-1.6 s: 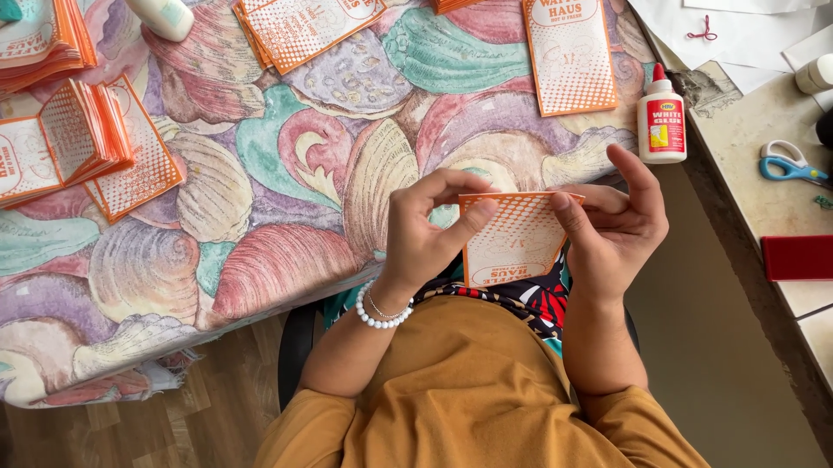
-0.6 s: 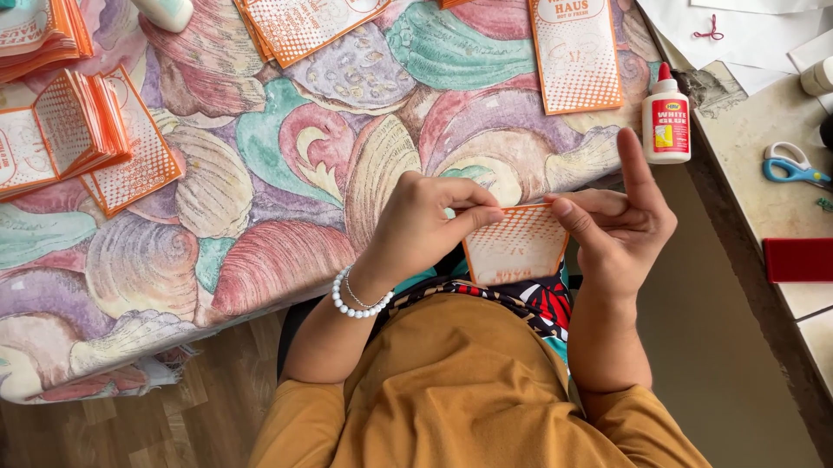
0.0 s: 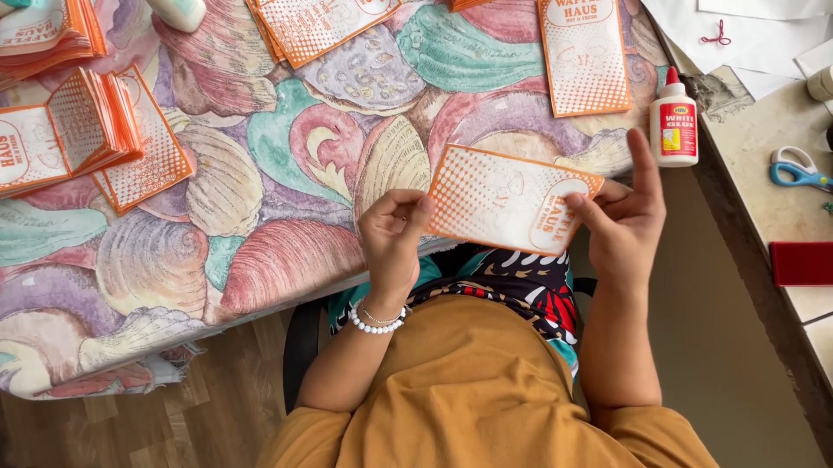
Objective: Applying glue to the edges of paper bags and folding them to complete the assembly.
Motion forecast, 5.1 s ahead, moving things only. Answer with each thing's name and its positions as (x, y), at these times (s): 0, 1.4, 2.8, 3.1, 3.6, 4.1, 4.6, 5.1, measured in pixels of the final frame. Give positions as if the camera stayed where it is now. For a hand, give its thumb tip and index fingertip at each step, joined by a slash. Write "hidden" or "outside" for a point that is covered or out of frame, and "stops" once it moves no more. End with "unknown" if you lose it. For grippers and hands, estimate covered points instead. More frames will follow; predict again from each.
orange and white Waffle Haus paper bag: (512, 200) (524, 225) (488, 203) (504, 213) (487, 212) (459, 196) (460, 199) (440, 215)
left hand: (430, 205)/(428, 197) (443, 200)/(442, 195) (454, 195)/(455, 199) (442, 193)/(443, 195) (452, 194)/(451, 189) (369, 171)/(370, 171) (369, 176)/(369, 176) (414, 191)/(412, 194)
right hand: (571, 199)/(634, 137) (614, 196)/(701, 148) (480, 197)/(486, 198) (541, 190)/(549, 198) (491, 195)/(502, 196) (616, 157)/(613, 142) (551, 167)/(588, 129) (428, 192)/(429, 192)

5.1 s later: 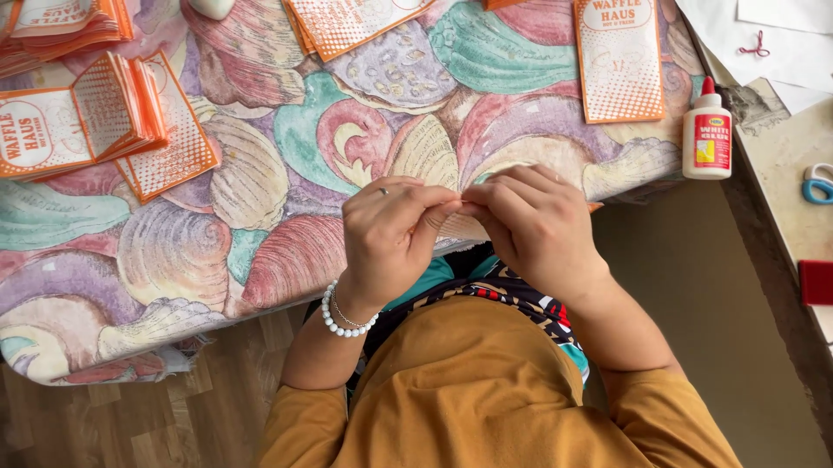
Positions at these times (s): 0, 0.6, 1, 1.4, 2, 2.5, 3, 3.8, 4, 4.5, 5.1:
orange and white Waffle Haus paper bag: (474, 221) (460, 190) (508, 142) (629, 54) (661, 13) (637, 30) (639, 30) outside stops
stack of orange and white paper bags: (620, 57) (620, 57) (620, 57) (620, 57) (651, 8) (639, 21) (640, 25) outside stops
orange and white Waffle Haus paper bag: (358, 16) (358, 16) (358, 16) (358, 16) (358, 16) (358, 16) (358, 16) (361, 0) (365, 3) (438, 70) (457, 129)
left hand: (457, 197)/(454, 201) (368, 161)/(367, 164) (419, 155)/(427, 154) (569, 10)/(549, 35) (602, 32)/outside (579, 62)/(579, 29) (566, 47)/(572, 30) (355, 37)/outside (356, 41)/outside (403, 64)/(381, 64) (392, 135)/(384, 131)
right hand: (469, 199)/(468, 198) (658, 139)/(623, 133) (507, 164)/(524, 131) (652, 56)/(673, 31) (654, 37)/(677, 8) (628, 61)/outside (678, 14)/outside outside outside (451, 93)/(455, 48) (449, 119)/(459, 82)

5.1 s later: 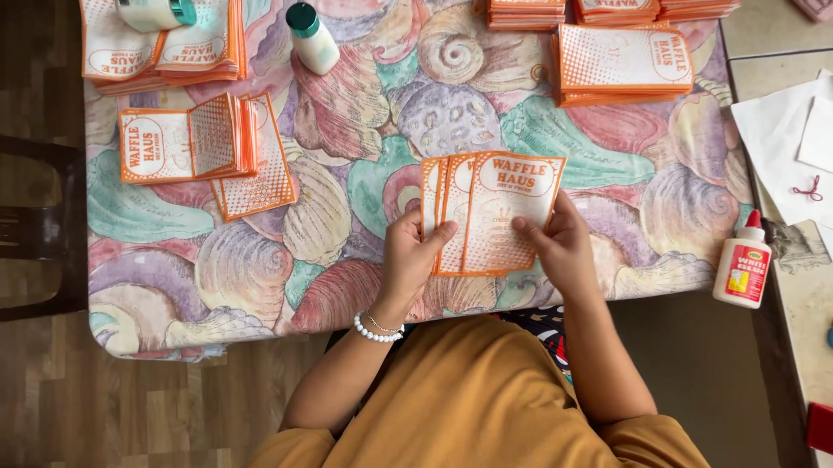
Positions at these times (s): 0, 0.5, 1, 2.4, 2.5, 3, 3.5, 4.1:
orange and white Waffle Haus paper bag: (512, 213) (529, 212) (525, 206) (601, 174) (628, 166) (610, 173) (673, 165) (674, 169)
orange and white Waffle Haus paper bag: hidden hidden (508, 150) (554, 173) (581, 173) stops
orange and white Waffle Haus paper bag: (458, 212) (473, 215) (477, 206) (514, 198) (514, 198) (514, 198) (503, 189) (495, 186)
orange and white Waffle Haus paper bag: (441, 208) (450, 218) (425, 214) (432, 197) stops
orange and white Waffle Haus paper bag: (429, 208) (422, 214) (370, 209) (349, 213) stops
left hand: (457, 222)/(449, 215) (449, 229)/(432, 215) (406, 249)/(394, 204) (418, 247)/(429, 210) (418, 247)/(428, 211) (443, 252)/(453, 209) (511, 262)/(535, 224) (566, 272)/(585, 233)
right hand: (509, 219)/(525, 188) (528, 207)/(536, 207) (545, 206)/(545, 199) (618, 178)/(620, 178) (643, 175)/(649, 170) (629, 178)/(639, 147) (694, 175)/(725, 132) (678, 214)/(720, 205)

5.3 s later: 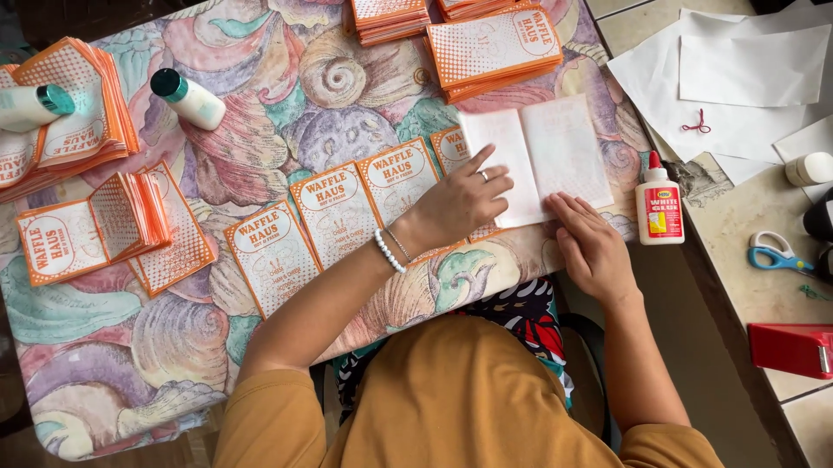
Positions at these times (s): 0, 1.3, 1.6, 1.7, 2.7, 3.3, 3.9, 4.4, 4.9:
orange and white Waffle Haus paper bag: (536, 160) (544, 193) (546, 190) (546, 189) (541, 187) (539, 185) (538, 186) (533, 188) (533, 190)
white glue bottle with red nozzle: (659, 207) (758, 212) (711, 255) (691, 273) (568, 258) (572, 256) (605, 250) (624, 246) (568, 268)
left hand: (498, 202)/(498, 208) (480, 283)/(495, 256) (483, 284)/(498, 258) (482, 284)/(499, 261) (480, 283)/(495, 260) (479, 284)/(495, 260) (478, 286)/(495, 259) (475, 291)/(493, 260) (476, 288)/(491, 252)
right hand: (564, 234)/(552, 196) (728, 232)/(750, 224) unknown

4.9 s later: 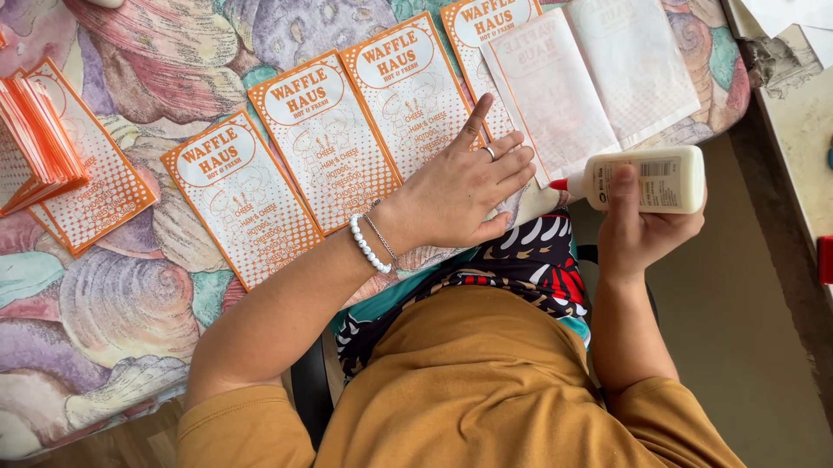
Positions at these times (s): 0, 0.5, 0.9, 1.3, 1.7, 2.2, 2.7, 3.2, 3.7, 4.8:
orange and white Waffle Haus paper bag: (591, 78) (600, 80) (608, 94) (566, 86) (563, 92) (544, 92) stops
white glue bottle with red nozzle: (640, 181) (721, 175) (794, 200) (801, 207) (729, 185) (621, 186) (610, 203) (626, 194) (656, 180) (731, 142)
left hand: (514, 217)/(533, 168) (527, 212)/(538, 173) (530, 146)/(558, 115) (544, 164)/(575, 148) (547, 186)/(557, 160) (524, 195)/(537, 164) (521, 195)/(536, 163) (527, 197)/(538, 163) stops
right hand: (630, 166)/(645, 182) (725, 160)/(731, 172) (821, 190)/(790, 201) outside/(789, 206) (716, 178)/(731, 188) (591, 185)/(627, 174) (582, 192)/(615, 190) (606, 180)/(653, 189) (636, 164)/(676, 168) (708, 128)/(760, 125)

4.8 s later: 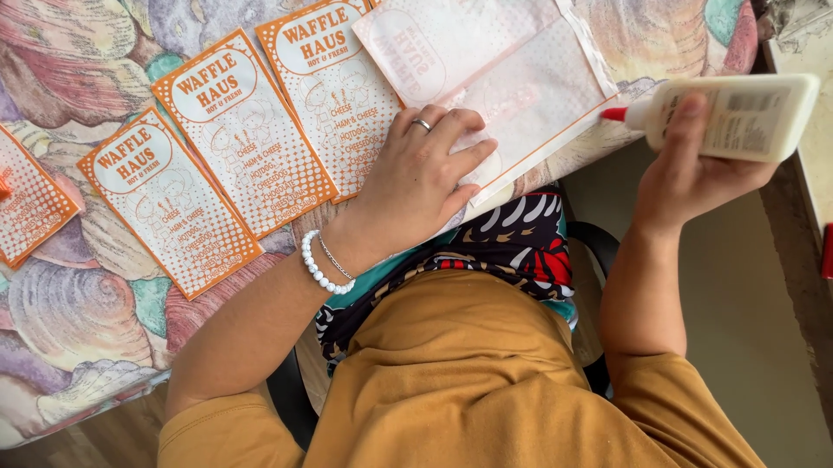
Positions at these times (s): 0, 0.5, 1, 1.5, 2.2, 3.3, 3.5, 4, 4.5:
orange and white Waffle Haus paper bag: (487, 72) (497, 73) (515, 64) (499, 52) (553, 107) (560, 276) (557, 276) (547, 289) (550, 341)
white glue bottle with red nozzle: (724, 117) (707, 124) (814, 108) (727, 61) (723, 67) stops
left hand: (476, 188)/(490, 148) (479, 191)/(496, 149) (490, 134)/(499, 100) (451, 64)/outside (525, 94)/(529, 27) (517, 243)/(508, 217) (515, 248)/(508, 225) (502, 265)/(501, 255) (485, 347)/(492, 337)
right hand: (692, 102)/(757, 96) (692, 104)/(723, 110) outside/(814, 92) (742, 92)/(790, 75) (556, 184)/(590, 155) (622, 237)/(812, 156) (621, 234)/(776, 158) (622, 241)/(641, 230) (645, 285)/(655, 276)

